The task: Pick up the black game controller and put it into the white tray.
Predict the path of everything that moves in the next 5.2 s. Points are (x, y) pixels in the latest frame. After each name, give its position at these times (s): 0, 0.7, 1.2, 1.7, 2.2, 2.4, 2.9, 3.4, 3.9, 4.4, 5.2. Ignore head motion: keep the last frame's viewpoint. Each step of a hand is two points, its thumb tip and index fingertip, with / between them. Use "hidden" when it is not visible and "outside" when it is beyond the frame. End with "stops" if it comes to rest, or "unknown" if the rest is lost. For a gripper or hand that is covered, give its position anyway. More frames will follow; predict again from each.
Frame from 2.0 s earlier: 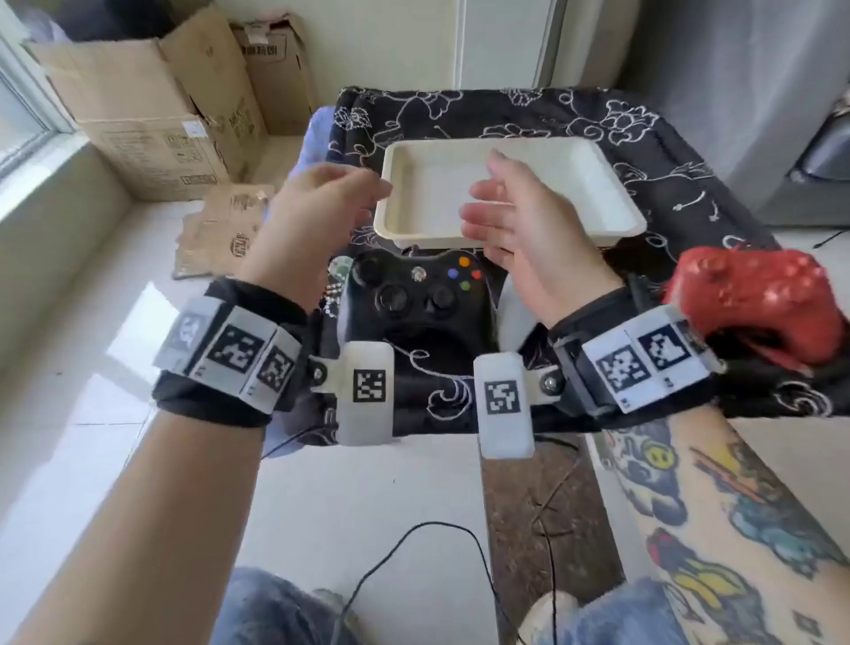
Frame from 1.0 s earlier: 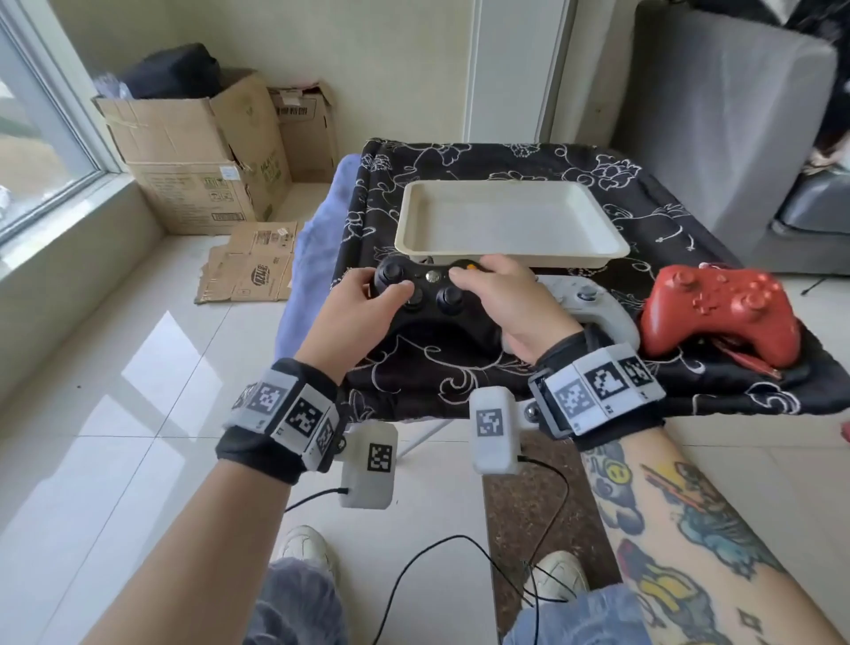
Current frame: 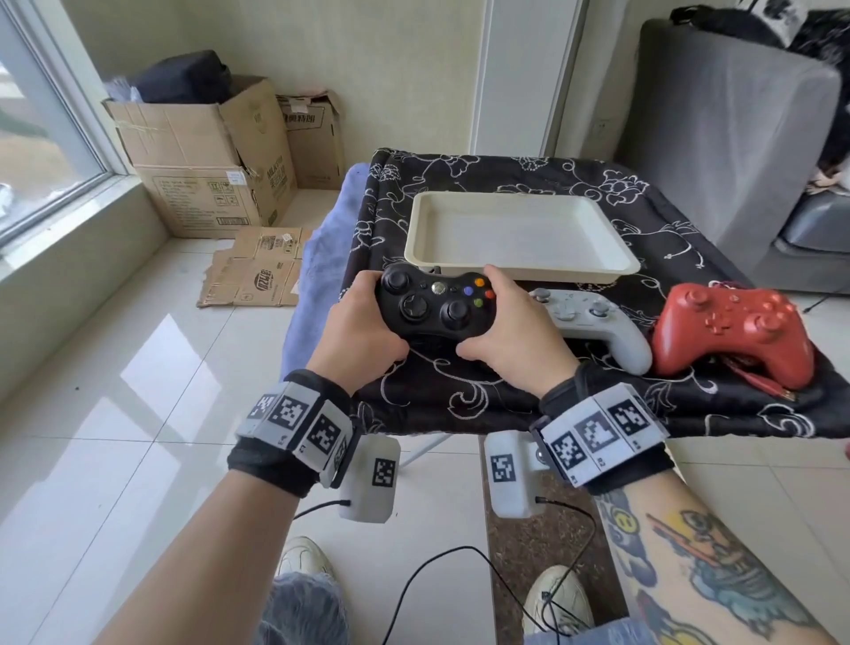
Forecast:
black game controller: (436, 305) (435, 306) (432, 299) (434, 299) (438, 297) (441, 294) (445, 286) (451, 259) (461, 194) (469, 170) (470, 192)
left hand: (398, 345)/(392, 287) (398, 344)/(394, 286) (396, 340)/(389, 282) (400, 338)/(390, 279) (403, 333)/(393, 274) (415, 326)/(396, 267) (428, 321)/(399, 260) (421, 294)/(403, 236) (437, 235)/(425, 186) (458, 206)/(440, 167) (440, 215)/(424, 183)
right hand: (458, 349)/(482, 268) (449, 356)/(477, 268) (447, 346)/(481, 252) (450, 344)/(483, 253) (454, 343)/(488, 250) (455, 343)/(492, 245) (457, 338)/(499, 240) (464, 308)/(503, 214) (470, 232)/(500, 161) (479, 201)/(506, 150) (476, 218)/(500, 172)

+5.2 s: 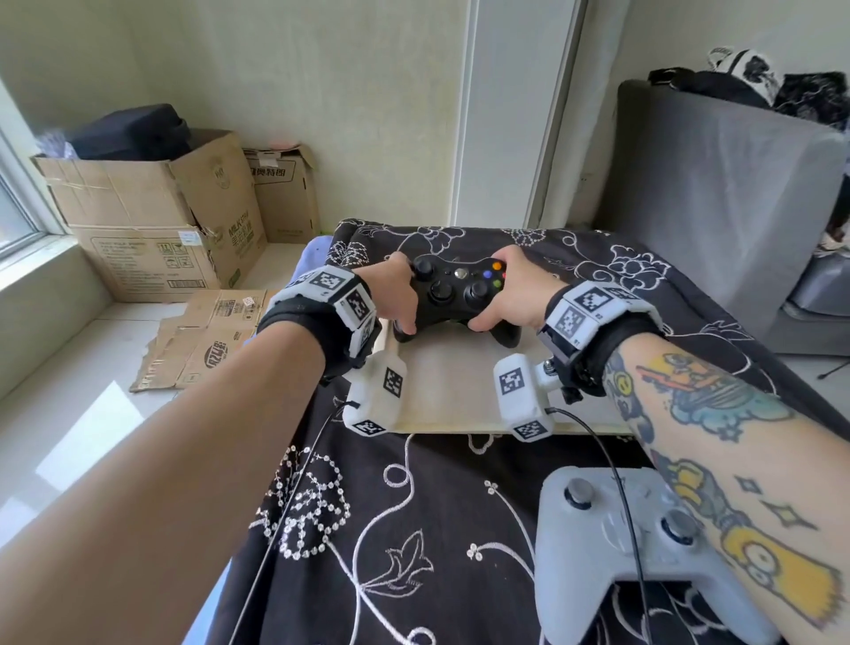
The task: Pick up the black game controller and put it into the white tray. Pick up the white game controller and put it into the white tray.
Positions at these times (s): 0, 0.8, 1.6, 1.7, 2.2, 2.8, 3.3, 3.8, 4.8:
white game controller: (630, 532) (630, 532) (630, 532) (630, 532) (630, 532) (606, 528) (561, 517) (552, 519) (524, 507)
left hand: (417, 323)/(396, 276) (410, 346)/(393, 317) (464, 333)/(444, 298) (483, 355)/(459, 307) (592, 541)/(534, 470) (575, 563)/(539, 481) (527, 508)/(478, 451) (574, 544)/(512, 497) (531, 527)/(475, 458)
right hand: (466, 328)/(494, 262) (489, 337)/(500, 315) (514, 349)/(542, 329) (519, 365)/(549, 335) (617, 504)/(665, 449) (608, 509)/(652, 445) (562, 510)/(608, 441) (559, 509)/(592, 441) (549, 502)/(570, 436)

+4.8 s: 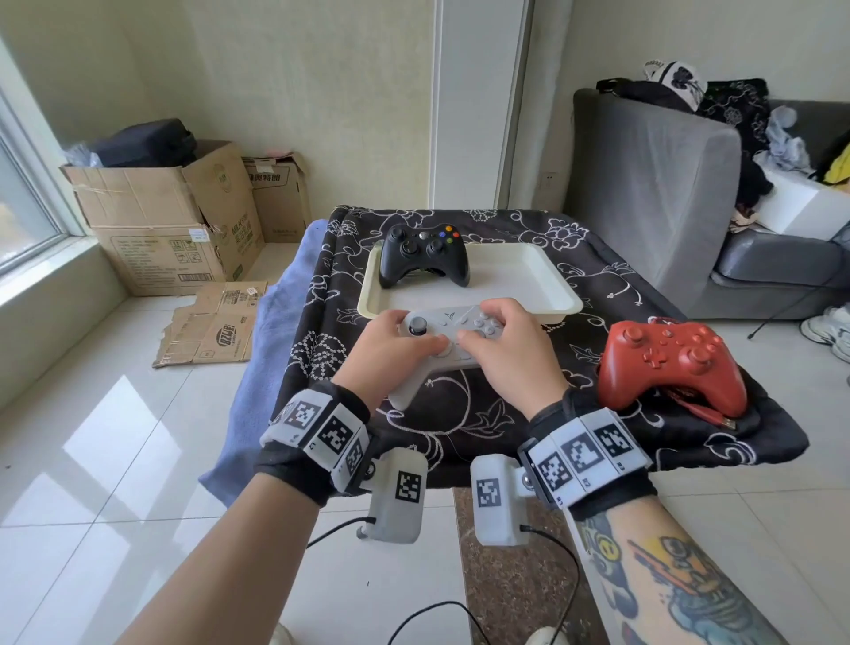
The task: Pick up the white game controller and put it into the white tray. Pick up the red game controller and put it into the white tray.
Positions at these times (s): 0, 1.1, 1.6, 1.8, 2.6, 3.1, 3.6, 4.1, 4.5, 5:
white game controller: (450, 334) (425, 246) (427, 235) (426, 248) (424, 252) stops
left hand: (451, 338)/(425, 318) (425, 250)/(410, 252) (429, 245)/(411, 245) (430, 263)/(408, 244) (418, 285)/(396, 227) (394, 287)/(386, 238) (398, 291)/(380, 244) (464, 290)/(460, 260) (562, 345)/(563, 317) (617, 369)/(587, 337)
right hand: (463, 328)/(480, 302) (432, 254)/(455, 229) (430, 246)/(452, 218) (428, 262)/(448, 234) (436, 281)/(448, 231) (443, 288)/(461, 253) (446, 285)/(480, 252) (495, 306)/(531, 273) (609, 327)/(639, 295) (668, 335)/(704, 342)

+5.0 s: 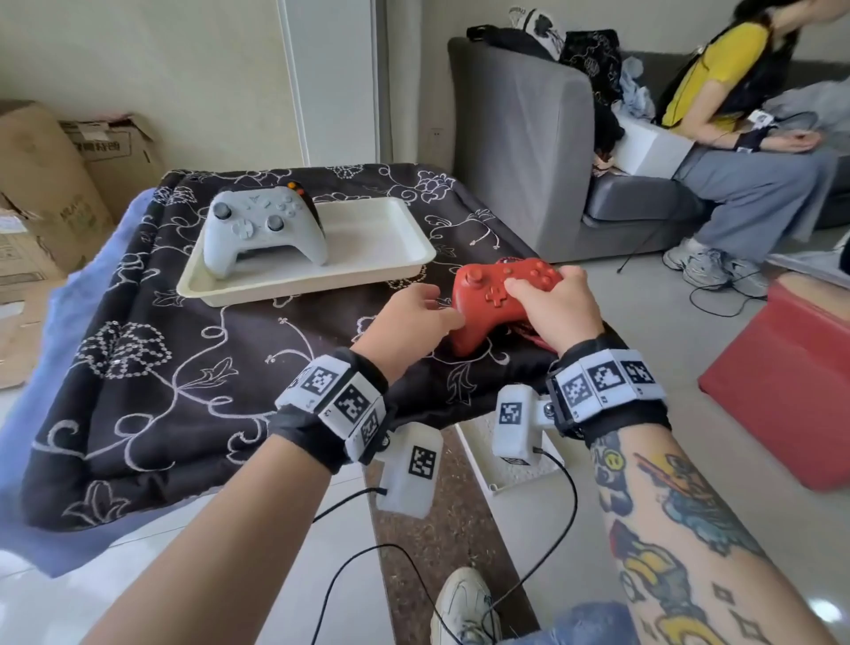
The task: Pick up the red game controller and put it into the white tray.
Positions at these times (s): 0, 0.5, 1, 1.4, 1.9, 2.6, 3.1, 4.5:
red game controller: (505, 294) (503, 291) (478, 285) (409, 268) (288, 217) (246, 212) (248, 221) (258, 235)
left hand: (460, 315)/(436, 287) (496, 315)/(459, 298) (484, 314)/(435, 286) (411, 301)/(372, 263) (281, 253)/(243, 204) (242, 244)/(206, 205) (239, 257)/(210, 206) (240, 259)/(213, 219)
right hand: (503, 274)/(542, 277) (491, 282)/(528, 285) (477, 273)/(519, 255) (408, 255)/(444, 239) (304, 201)/(337, 170) (251, 194)/(290, 159) (253, 202)/(300, 171) (256, 218)/(294, 204)

